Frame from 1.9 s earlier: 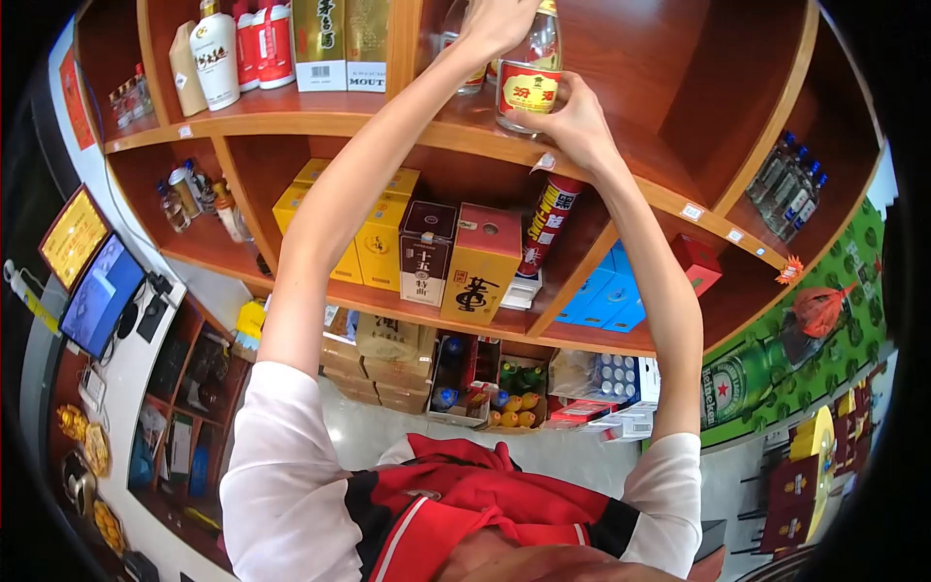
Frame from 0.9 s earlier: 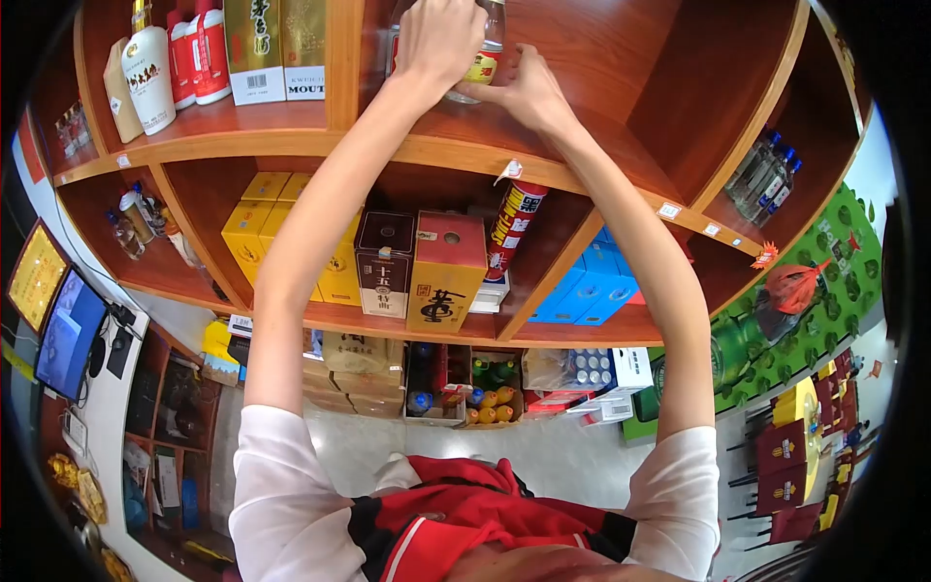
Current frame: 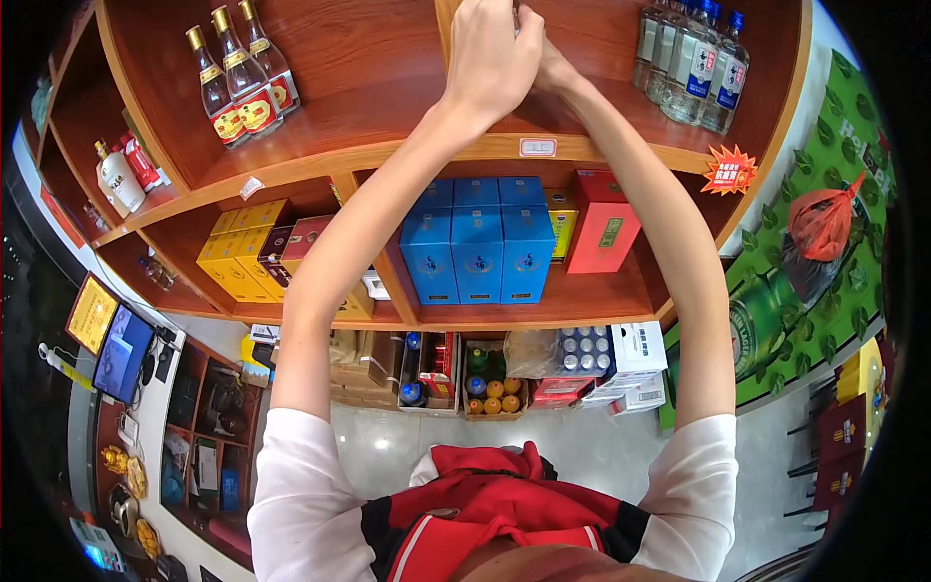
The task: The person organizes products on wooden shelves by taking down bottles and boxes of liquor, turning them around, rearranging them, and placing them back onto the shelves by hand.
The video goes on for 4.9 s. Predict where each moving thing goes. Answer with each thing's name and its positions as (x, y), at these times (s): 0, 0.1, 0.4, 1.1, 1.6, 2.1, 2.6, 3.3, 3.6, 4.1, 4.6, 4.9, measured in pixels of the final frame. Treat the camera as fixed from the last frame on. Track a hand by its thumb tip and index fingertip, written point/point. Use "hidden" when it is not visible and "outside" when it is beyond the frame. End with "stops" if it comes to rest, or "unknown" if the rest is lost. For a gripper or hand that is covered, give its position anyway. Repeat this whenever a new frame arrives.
clear liquor bottle with red and yellow label: hidden hidden (544, 62) (557, 242) (380, 212) (225, 121) (225, 124) (211, 125) (199, 130) stops
clear liquor bottle with red and yellow label: hidden hidden hidden hidden (409, 68) hidden hidden hidden hidden hidden (541, 53) (595, 110)
left hand: (523, 10)/outside (540, 6)/outside outside (565, 115)/(582, 128) (249, 89)/(293, 75) (173, 79)/(182, 65) (178, 100)/(164, 90) (188, 105)/(168, 95) (272, 77)/(268, 58) (544, 73)/(562, 64) (540, 1)/outside (602, 14)/(595, 28)
right hand: (483, 69)/(513, 31) (486, 63)/(518, 30) (534, 86)/(560, 59) (554, 360)/(597, 230) (361, 314)/(382, 179) (195, 183)/(219, 120) (201, 172)/(228, 118) (209, 169)/(211, 130) (423, 17)/(440, 6) (484, 56)/(509, 44) (519, 58)/(543, 69) (583, 132)/(594, 117)

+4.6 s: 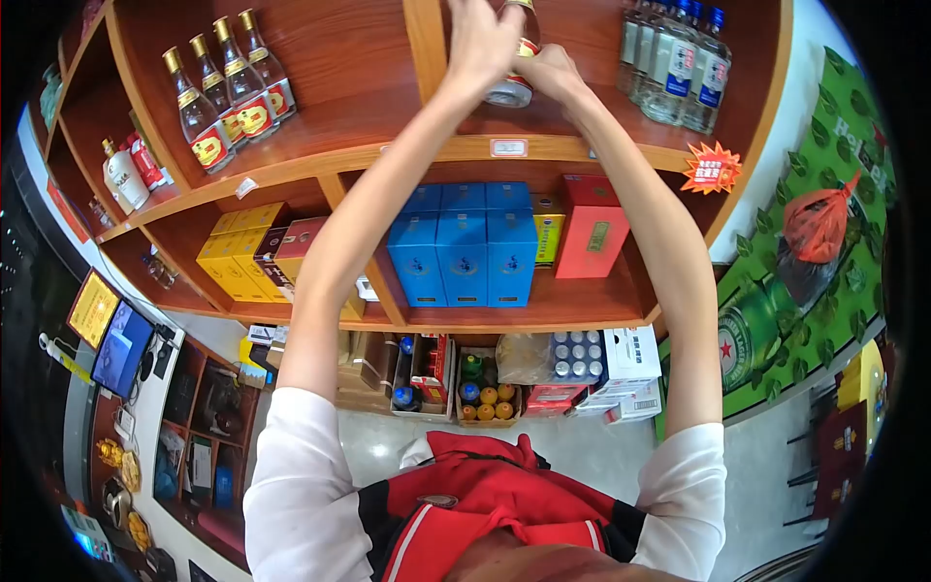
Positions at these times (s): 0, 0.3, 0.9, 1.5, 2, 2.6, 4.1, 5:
clear liquor bottle with red and yellow label: (514, 58) (558, 108) (513, 275) (246, 148) (223, 132) (227, 128) (224, 114) (224, 114)
flat liquor bottle with blue cap and label: hidden hidden hidden hidden hidden hidden (676, 79) (568, 164)
left hand: (509, 8)/outside (565, 15)/(563, 30) (528, 152)/(551, 141) (203, 54)/(228, 39) (195, 80)/(196, 63) (207, 100)/(190, 82) (693, 49)/(669, 21) (583, 79)/(552, 66)
right hand: (493, 64)/(521, 74) (542, 128)/(561, 116) (476, 378)/(553, 264) (233, 203)/(263, 120) (219, 164)/(243, 108) (226, 157)/(250, 105) (707, 151)/(718, 147) (510, 266)/(619, 210)

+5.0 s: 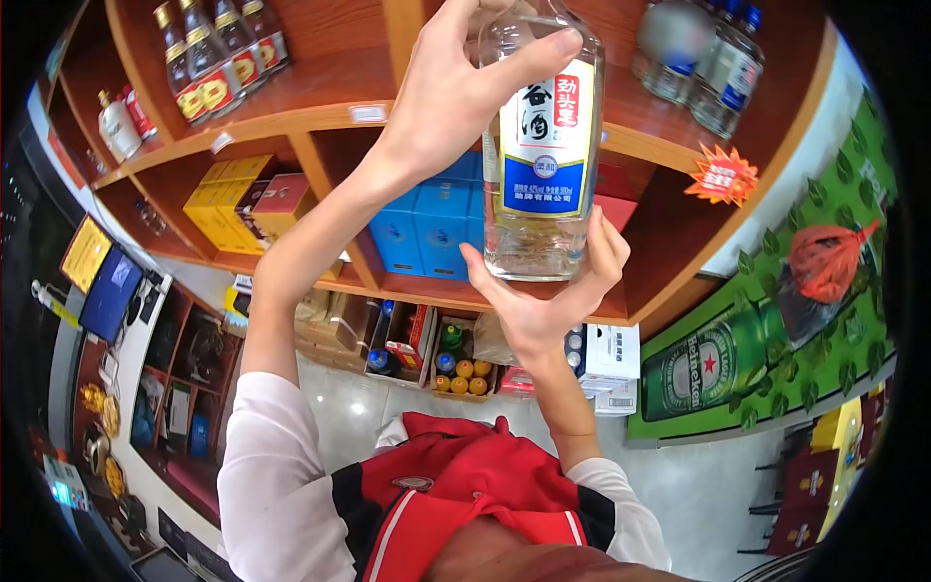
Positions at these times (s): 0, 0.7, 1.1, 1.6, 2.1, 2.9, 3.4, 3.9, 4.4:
flat liquor bottle with blue cap and label: (541, 143) (267, 36) (311, 19) (329, 0) stops
flat liquor bottle with blue cap and label: hidden hidden hidden hidden outside (694, 52) (694, 63) (510, 90) (256, 35)
left hand: (563, 40)/(532, 24) outside outside outside outside (723, 42)/outside outside outside outside
right hand: (464, 253)/(597, 207) (267, 91)/(308, 22) (298, 61)/(345, 17) (310, 53)/(360, 9) (490, 75)/(502, 73) (703, 235)/(711, 235) (652, 178)/(758, 162) (461, 225)/(599, 171) (256, 107)/(303, 19)

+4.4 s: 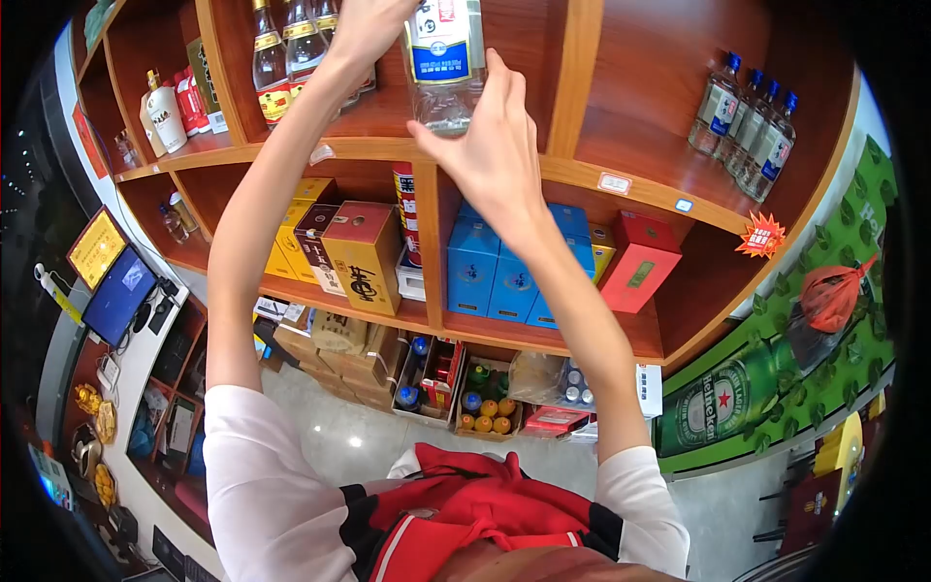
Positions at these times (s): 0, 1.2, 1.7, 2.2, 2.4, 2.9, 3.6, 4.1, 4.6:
flat liquor bottle with blue cap and label: (768, 150) (768, 150) (768, 150) (768, 150) (769, 156) (773, 164) (699, 167) (440, 62) (410, 53)
left hand: outside (443, 41)/(438, 41) outside (768, 117)/(756, 87) (789, 142)/(768, 97) (789, 147)/(781, 114) (742, 110)/(702, 61) outside (409, 18)/outside
right hand: (424, 127)/(496, 54) (404, 98)/(458, 54) (399, 101)/(429, 56) (708, 207)/(715, 212) (740, 256)/(748, 258) (771, 258)/(787, 255) (644, 245)/(741, 239) (424, 138)/(490, 61) (387, 111)/(438, 51)

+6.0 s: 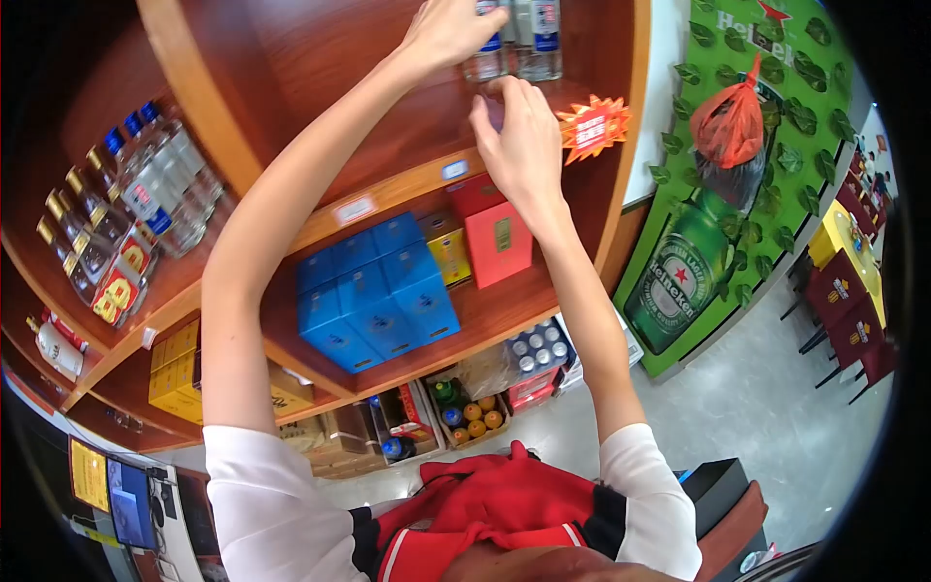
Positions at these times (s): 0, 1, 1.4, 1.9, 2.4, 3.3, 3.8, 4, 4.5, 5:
flat liquor bottle with blue cap and label: (538, 29) (533, 36) (508, 84) (275, 248) (167, 205) (211, 147) (213, 141) (206, 146) (182, 154) hidden
left hand: (496, 12)/outside outside (502, 10)/(465, 14) (170, 193)/(168, 139) (126, 194)/(119, 160) (161, 223)/(134, 198) (159, 225)/(129, 203) (158, 218)/(128, 204) outside (498, 7)/outside
right hand: (480, 102)/(495, 93) (542, 75)/(580, 51) (505, 181)/(570, 102) (314, 376)/(350, 253) (175, 271)/(189, 188) (205, 193)/(227, 132) (209, 185)/(232, 125) (204, 190)/(224, 112) (337, 219)/(358, 210) (579, 174)/(592, 173)

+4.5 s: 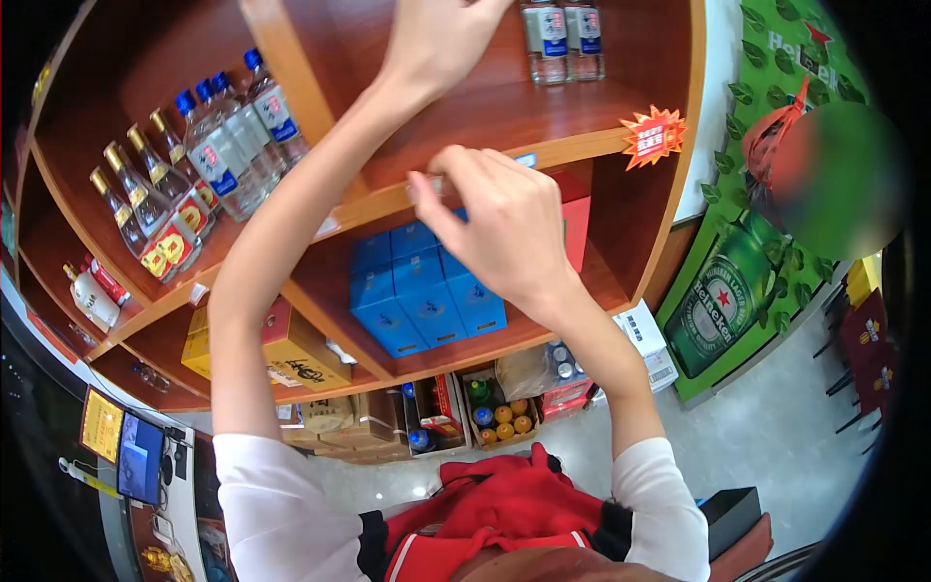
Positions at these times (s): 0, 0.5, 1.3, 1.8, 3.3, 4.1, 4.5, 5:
flat liquor bottle with blue cap and label: (547, 33) (548, 33) (588, 64) (288, 225) (268, 132) (252, 146) stops
left hand: outside (565, 15)/outside outside/(558, 4) (178, 161)/(184, 118) (229, 209)/(201, 178) (212, 146)/(174, 126) (556, 10)/outside (587, 7)/outside
right hand: (420, 188)/(440, 182) (638, 175)/(651, 176) (571, 161)/(642, 103) (354, 347)/(401, 206) (263, 182)/(294, 116) (297, 201)/(310, 185) (543, 127)/(560, 102) (661, 194)/(674, 175)

